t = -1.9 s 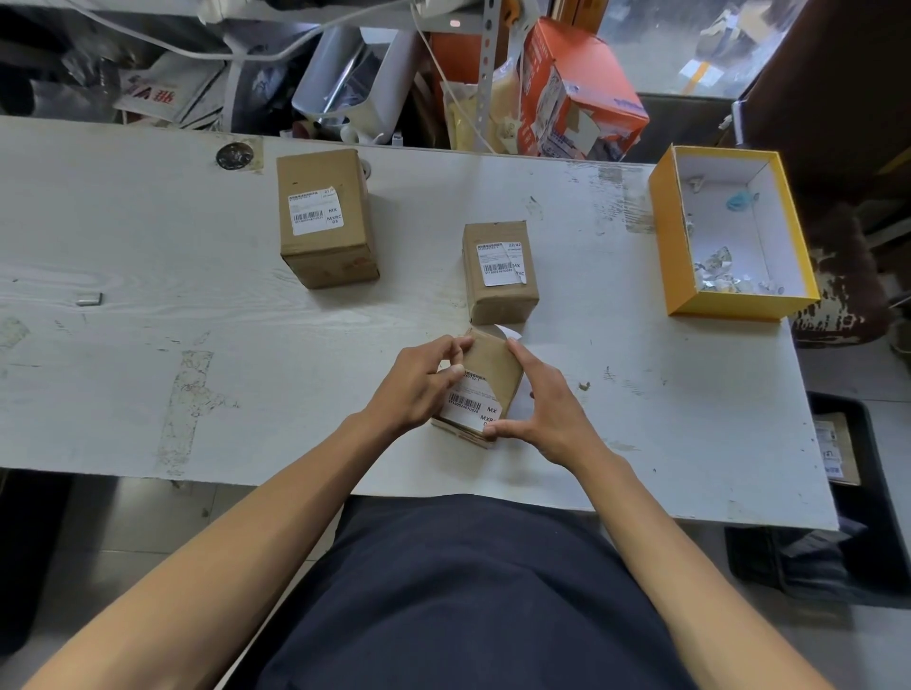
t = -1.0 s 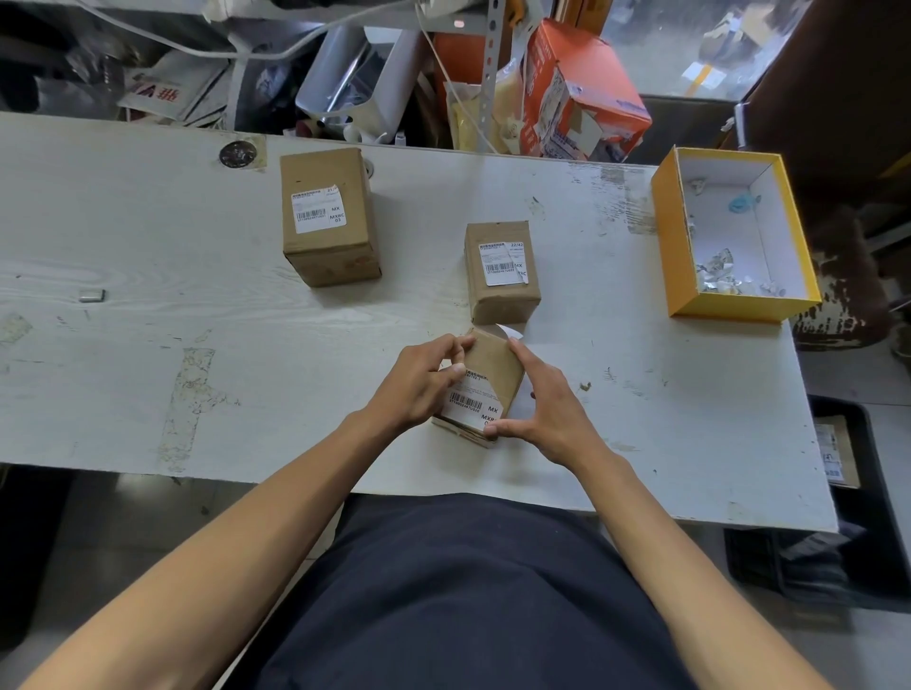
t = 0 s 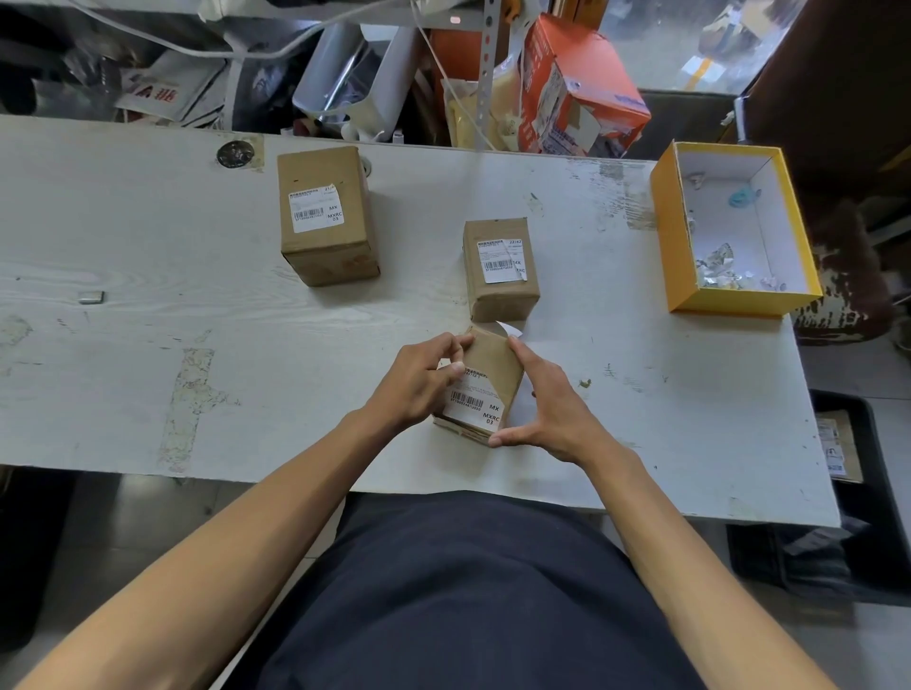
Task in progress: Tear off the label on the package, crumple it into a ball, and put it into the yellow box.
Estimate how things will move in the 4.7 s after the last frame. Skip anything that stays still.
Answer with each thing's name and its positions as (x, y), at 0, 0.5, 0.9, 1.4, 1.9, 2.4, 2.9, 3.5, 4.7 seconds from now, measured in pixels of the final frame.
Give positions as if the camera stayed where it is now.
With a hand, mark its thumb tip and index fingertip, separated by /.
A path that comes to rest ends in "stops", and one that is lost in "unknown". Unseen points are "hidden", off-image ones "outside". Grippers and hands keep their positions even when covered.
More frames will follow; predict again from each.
small brown cardboard box: (483, 383) (482, 383) (481, 384) (480, 387) (479, 395) (481, 391) (483, 391) (488, 401) (492, 401)
white barcode label: (473, 400) (472, 400) (472, 400) (472, 387) (438, 339) (463, 306) (467, 301) (475, 297) (504, 301)
left hand: (456, 360)/(453, 367) (455, 362)/(453, 368) (454, 362)/(451, 369) (456, 353)/(453, 364) (403, 328)/(403, 335) (484, 409)/(461, 326) (481, 404)/(468, 328) (487, 419)/(474, 323) (516, 391)/(496, 325)
right hand: (484, 442)/(511, 336) (484, 444)/(512, 335) (483, 446)/(511, 337) (483, 446)/(512, 337) (485, 412)/(527, 322) (472, 420)/(516, 326) (486, 403)/(523, 327) (489, 380)/(525, 313) (487, 453)/(540, 347)

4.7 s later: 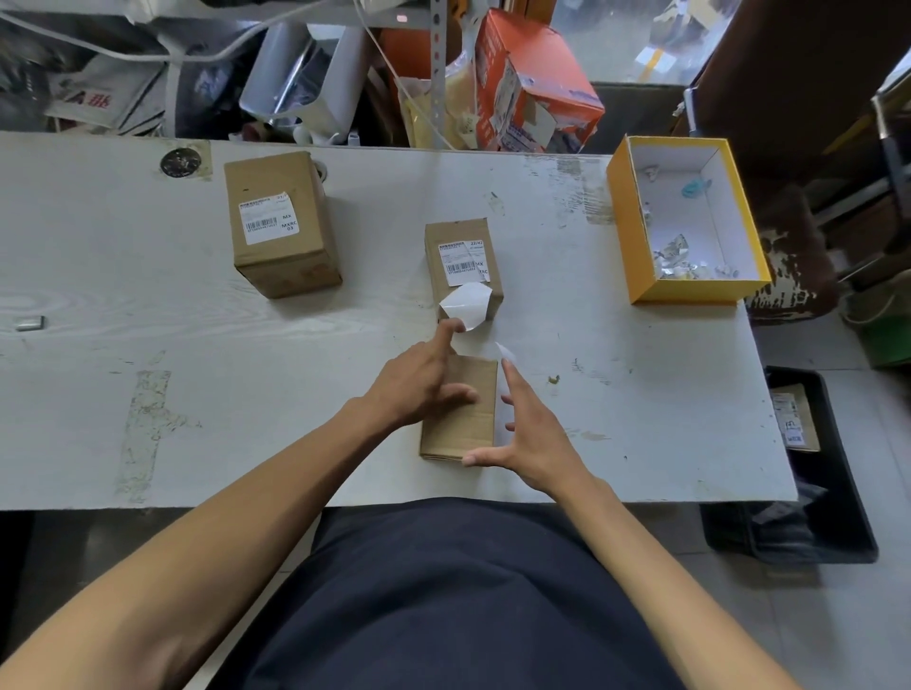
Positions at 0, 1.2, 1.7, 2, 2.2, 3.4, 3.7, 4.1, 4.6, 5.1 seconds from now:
white barcode label: (467, 304) (465, 376) (464, 383) (466, 412) (470, 400) (472, 399) (480, 395) (468, 395) (477, 401) (476, 405)
left hand: (484, 394)/(460, 329) (462, 410)/(452, 410) (461, 411)/(453, 409) (469, 408)/(459, 409) (464, 395)/(462, 392) (465, 402)/(465, 399) (459, 401)/(462, 406) (470, 418)/(454, 417) (468, 417)/(472, 409) (460, 413)/(463, 409)
right hand: (458, 459)/(505, 349) (481, 405)/(479, 402) (482, 406)/(490, 398) (481, 408)/(479, 404) (478, 401)/(481, 401) (478, 399)/(481, 403) (474, 402)/(488, 408) (480, 412)/(481, 413) (481, 420)/(483, 419) (468, 420)/(478, 409)

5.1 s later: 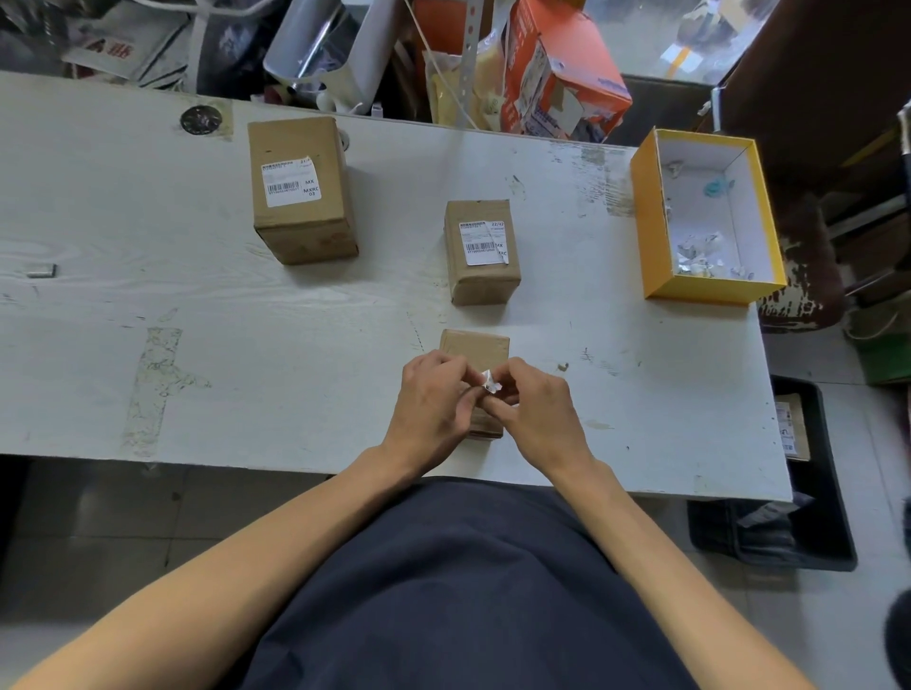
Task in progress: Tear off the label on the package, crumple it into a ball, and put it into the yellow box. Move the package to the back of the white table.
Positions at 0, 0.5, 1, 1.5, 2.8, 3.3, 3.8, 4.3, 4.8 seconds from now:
white barcode label: (490, 383) (456, 392) (463, 399) (486, 388) (726, 203) (706, 238) (703, 247) stops
left hand: (473, 390)/(477, 385) (451, 398)/(446, 390) (445, 399)/(454, 396) (482, 396)/(476, 375) (679, 286)/(659, 265) (685, 279)/(667, 242) (691, 274)/(672, 238) (624, 312)/(608, 277) (465, 392)/(454, 334)
right hand: (480, 397)/(492, 387) (449, 400)/(446, 393) (449, 409)/(455, 411) (487, 396)/(482, 388) (786, 215)/(789, 201) (763, 229)/(756, 231) (755, 232)/(745, 229) (640, 326)/(637, 304) (499, 423)/(508, 374)

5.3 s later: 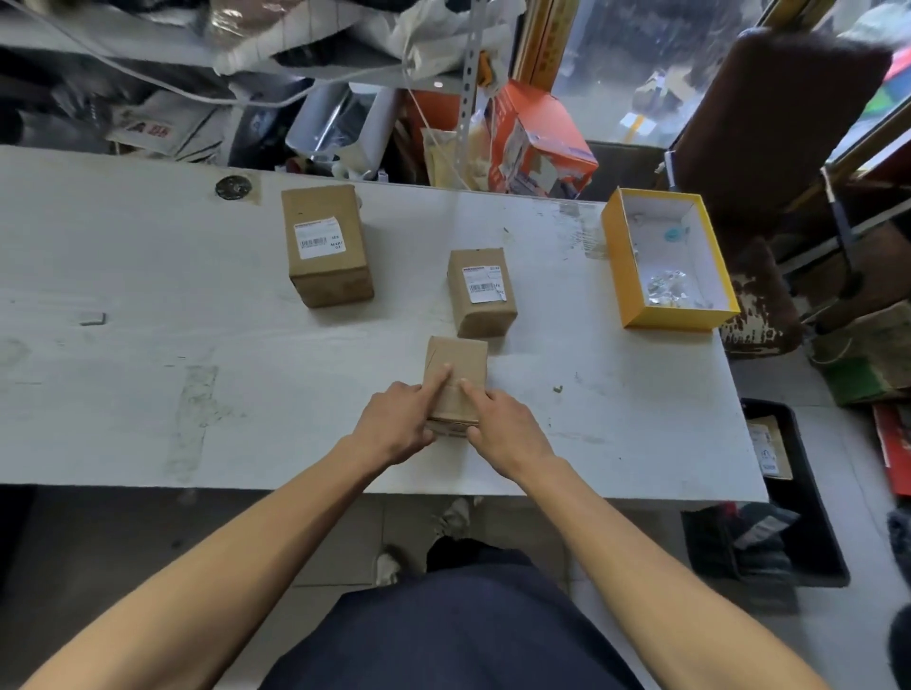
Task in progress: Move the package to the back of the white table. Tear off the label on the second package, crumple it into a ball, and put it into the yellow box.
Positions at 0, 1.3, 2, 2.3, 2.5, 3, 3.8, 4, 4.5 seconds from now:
small brown cardboard box: (454, 384) (435, 200) (431, 206) stops
large brown cardboard box: (326, 245) (326, 245) (326, 245) (326, 245) (330, 244) (338, 255) (426, 379) (432, 389) (435, 389)
left hand: (433, 425)/(445, 357) (422, 209)/(423, 162) (416, 232)/(419, 198) (386, 254)/(378, 202) (355, 266)/(332, 204) (329, 286)/(310, 226) (407, 443)/(408, 371) (424, 456)/(417, 381) (431, 455)/(423, 364)
right hand: (472, 422)/(463, 374) (444, 205)/(441, 174) (442, 221)/(440, 202) (393, 240)/(388, 204) (352, 255)/(345, 207) (338, 281)/(339, 231) (425, 448)/(441, 368) (433, 461)/(452, 372) (418, 450)/(450, 372)

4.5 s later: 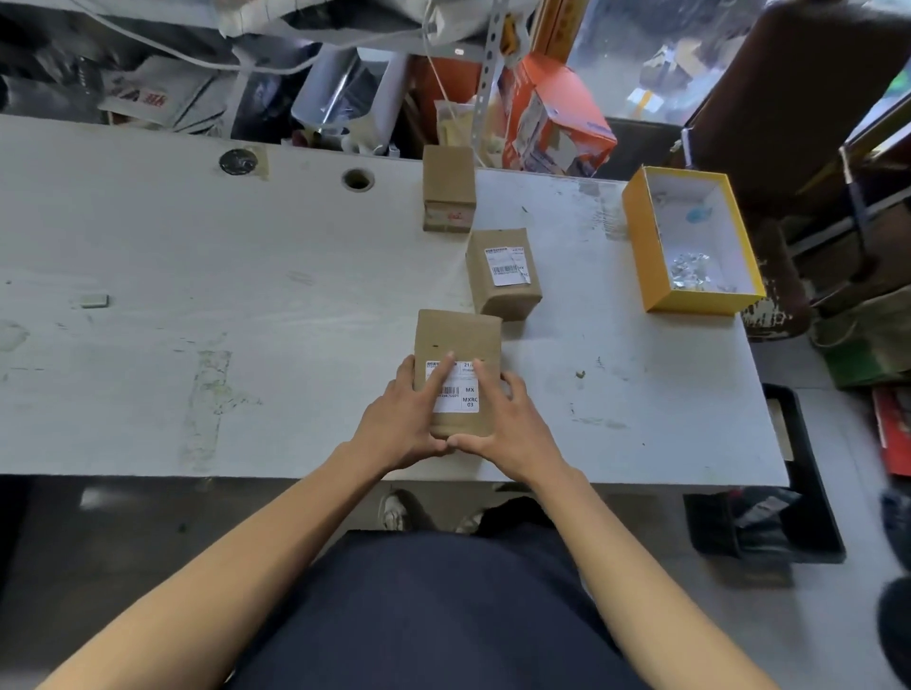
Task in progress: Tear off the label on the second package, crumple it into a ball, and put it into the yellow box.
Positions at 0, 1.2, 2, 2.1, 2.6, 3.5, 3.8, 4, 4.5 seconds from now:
left hand: (459, 444)/(450, 350) (457, 424)/(444, 324) stops
right hand: (448, 439)/(479, 359) (469, 378)/(471, 364) stops

